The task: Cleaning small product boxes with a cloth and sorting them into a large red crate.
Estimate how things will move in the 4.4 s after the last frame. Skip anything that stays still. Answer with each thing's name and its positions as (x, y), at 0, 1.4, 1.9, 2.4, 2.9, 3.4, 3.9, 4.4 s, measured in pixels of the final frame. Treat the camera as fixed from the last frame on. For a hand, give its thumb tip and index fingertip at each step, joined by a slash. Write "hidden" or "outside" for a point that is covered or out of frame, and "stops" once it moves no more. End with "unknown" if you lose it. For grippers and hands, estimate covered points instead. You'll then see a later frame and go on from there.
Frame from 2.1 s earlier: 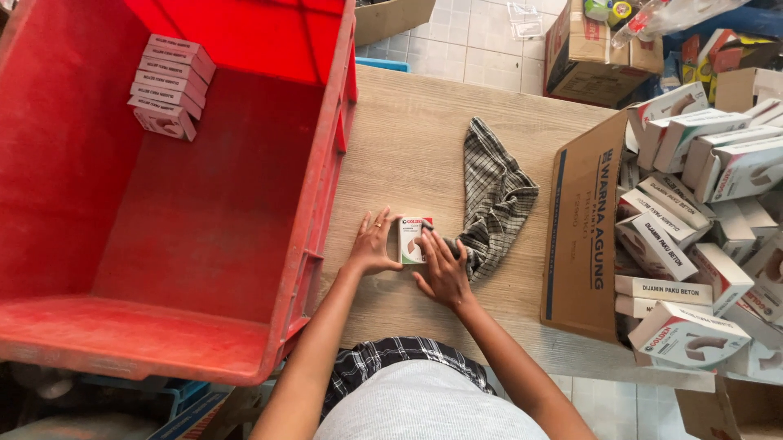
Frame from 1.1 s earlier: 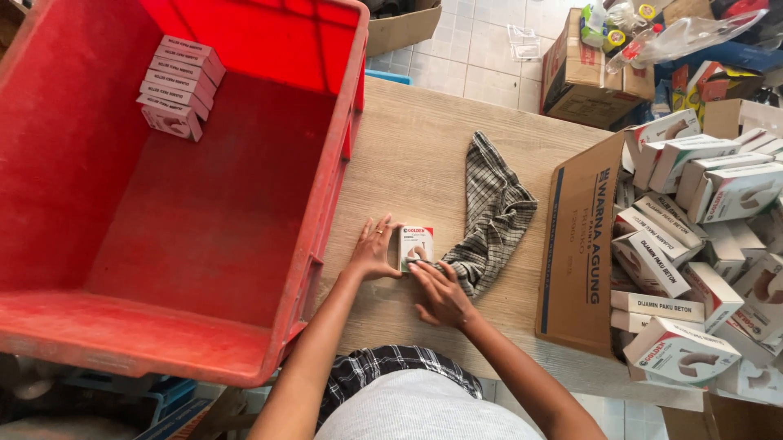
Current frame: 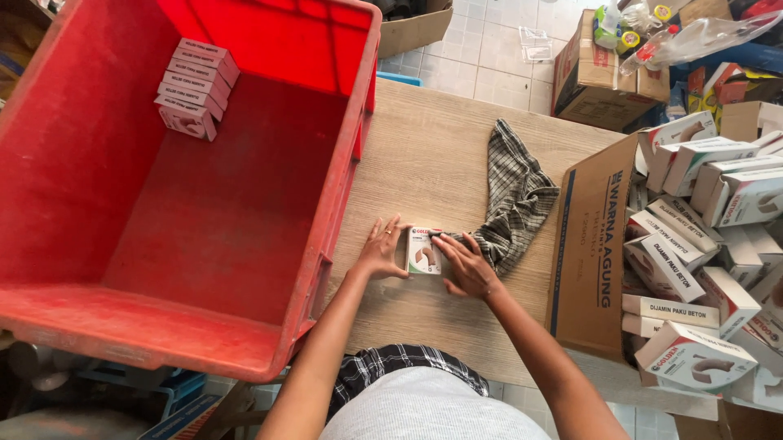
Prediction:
gray plaid cloth: (514, 202) (508, 207) (509, 208) (512, 206) (509, 206) (500, 206) stops
left hand: (408, 280)/(412, 227) (407, 281)/(412, 227) (406, 280)/(411, 227) (433, 278)/(445, 226) (430, 282)/(434, 227) (409, 285)/(411, 229) stops
right hand: (442, 281)/(437, 240) (435, 302)/(430, 264) (413, 302)/(414, 260) (441, 277)/(444, 253) (436, 282)/(428, 263) (420, 288)/(415, 257) (417, 271)/(415, 240) (419, 268)/(417, 238)

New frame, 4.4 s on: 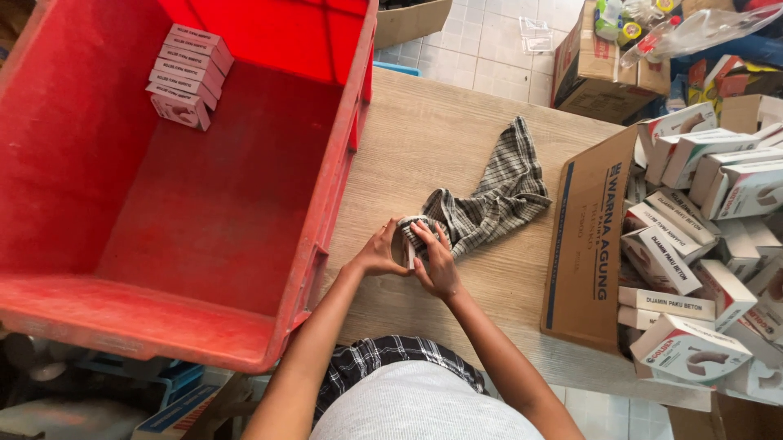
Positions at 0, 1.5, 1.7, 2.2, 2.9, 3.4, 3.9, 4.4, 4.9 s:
left hand: (409, 276)/(408, 220) (410, 275)/(412, 220) (422, 266)/(419, 213) (389, 277)/(394, 223) stops
right hand: (416, 260)/(414, 229) (411, 284)/(409, 255) (414, 274)/(412, 245) (390, 284)/(387, 253) (384, 278)/(391, 242) (422, 293)/(414, 266) (398, 287)/(391, 252) (413, 281)/(410, 253) (393, 277)/(394, 247)

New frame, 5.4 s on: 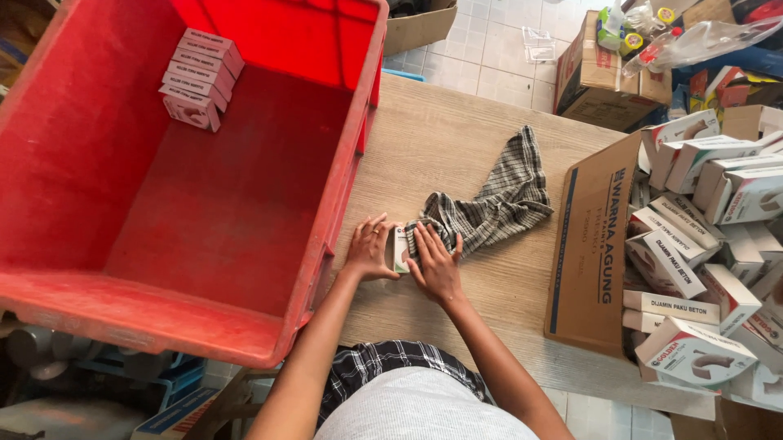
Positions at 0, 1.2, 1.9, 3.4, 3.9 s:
gray plaid cloth: (498, 204) (506, 200) (516, 210) stops
left hand: (395, 281)/(396, 226) (395, 280)/(398, 228) (410, 271)/(404, 225) stops
right hand: (405, 259)/(414, 229) (418, 226)/(416, 226) (424, 245)/(434, 220) (401, 239)/(402, 224) (414, 243)/(412, 228)

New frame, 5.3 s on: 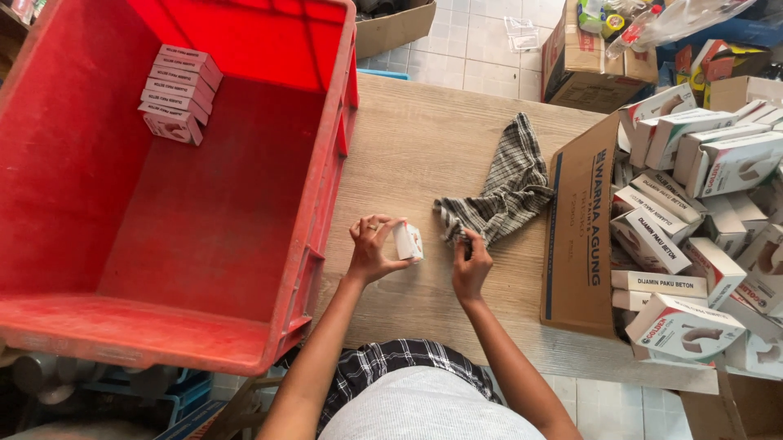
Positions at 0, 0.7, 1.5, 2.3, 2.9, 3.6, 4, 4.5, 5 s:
small white product box: (409, 241) (412, 239) (395, 241) (411, 241) (413, 243) (420, 230) (417, 225) (413, 239) (415, 242)
gray plaid cloth: (508, 192) (491, 196) (508, 263) (495, 237) (499, 226) (498, 221) (498, 218) (501, 213) (501, 210)
left hand: (409, 263)/(402, 222) (418, 262)/(408, 225) (393, 267)/(385, 223) (404, 275)/(394, 226) (393, 261)/(389, 226) (409, 256)/(405, 204) (407, 250)/(403, 194) (398, 262)/(392, 211) (396, 257)/(408, 238)
right hand: (461, 239)/(462, 230) (422, 266)/(416, 250) (473, 332)/(475, 333) (387, 265)/(395, 233) (386, 297)/(381, 260) (405, 270)/(406, 236) (408, 269)/(409, 236) (426, 235)/(425, 219) (439, 221)/(435, 220)

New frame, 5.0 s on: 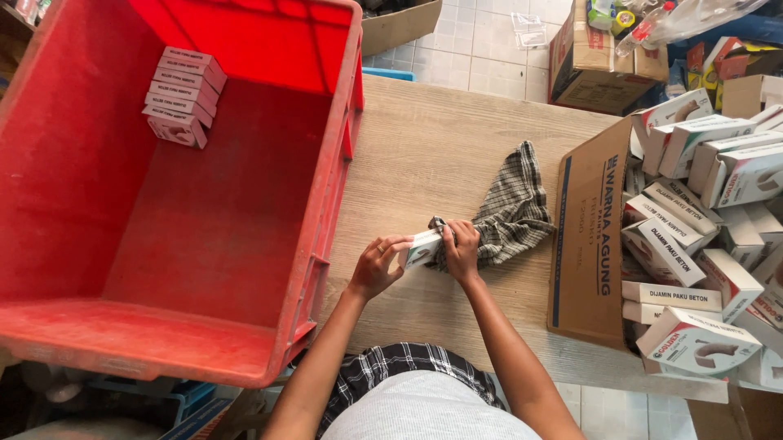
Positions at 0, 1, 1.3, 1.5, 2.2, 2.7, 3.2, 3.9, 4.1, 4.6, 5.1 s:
small white product box: (421, 248) (420, 247) (423, 258) (419, 257) (413, 250) (419, 247) (419, 246) (415, 243) (416, 245) (413, 248) (402, 184)
gray plaid cloth: (509, 216) (509, 208) (513, 207) (514, 211) (506, 209) (503, 199) (509, 196) (524, 241) (518, 256) stops
left hand: (402, 263)/(415, 245) (410, 273)/(400, 240) (412, 248)/(408, 250) (410, 257)/(400, 233) (406, 277)/(399, 235) (408, 279)/(398, 235) (406, 278)/(400, 237) (412, 273)/(391, 230) (391, 248)/(375, 235) (377, 230)/(384, 240) (355, 253)/(347, 186)
right hand: (446, 227)/(441, 226) (427, 270)/(420, 255) (435, 257)/(434, 241) (431, 248)/(428, 232) (410, 269)/(416, 238) (393, 277)/(401, 242) (435, 262)/(447, 235) (497, 309)/(508, 286) (469, 269)/(482, 245) (424, 239)/(433, 225) (437, 244)/(461, 196)

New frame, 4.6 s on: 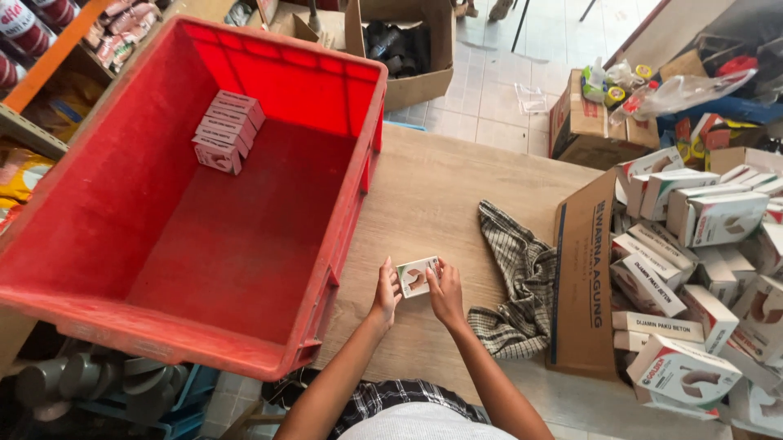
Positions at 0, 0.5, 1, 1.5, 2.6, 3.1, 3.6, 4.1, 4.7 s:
small white product box: (418, 276) (414, 202) (224, 168) (123, 111) (199, 154) (189, 154) (215, 156) (202, 153) (206, 155)
left hand: (387, 255)/(391, 268) (373, 252)/(369, 201) (145, 271)/(142, 185) (28, 103)/(76, 88) (145, 132)/(167, 143) (129, 127)/(159, 148) (170, 131)/(187, 154) (173, 133)/(186, 153) (149, 134)/(178, 153)
right hand: (428, 269)/(438, 257) (441, 253)/(462, 216) (283, 234)/(298, 166) (136, 131)/(161, 93) (221, 145)/(221, 151) (204, 146)/(242, 149) (241, 155)/(239, 167) (222, 150)/(228, 165) (229, 147)/(231, 161)

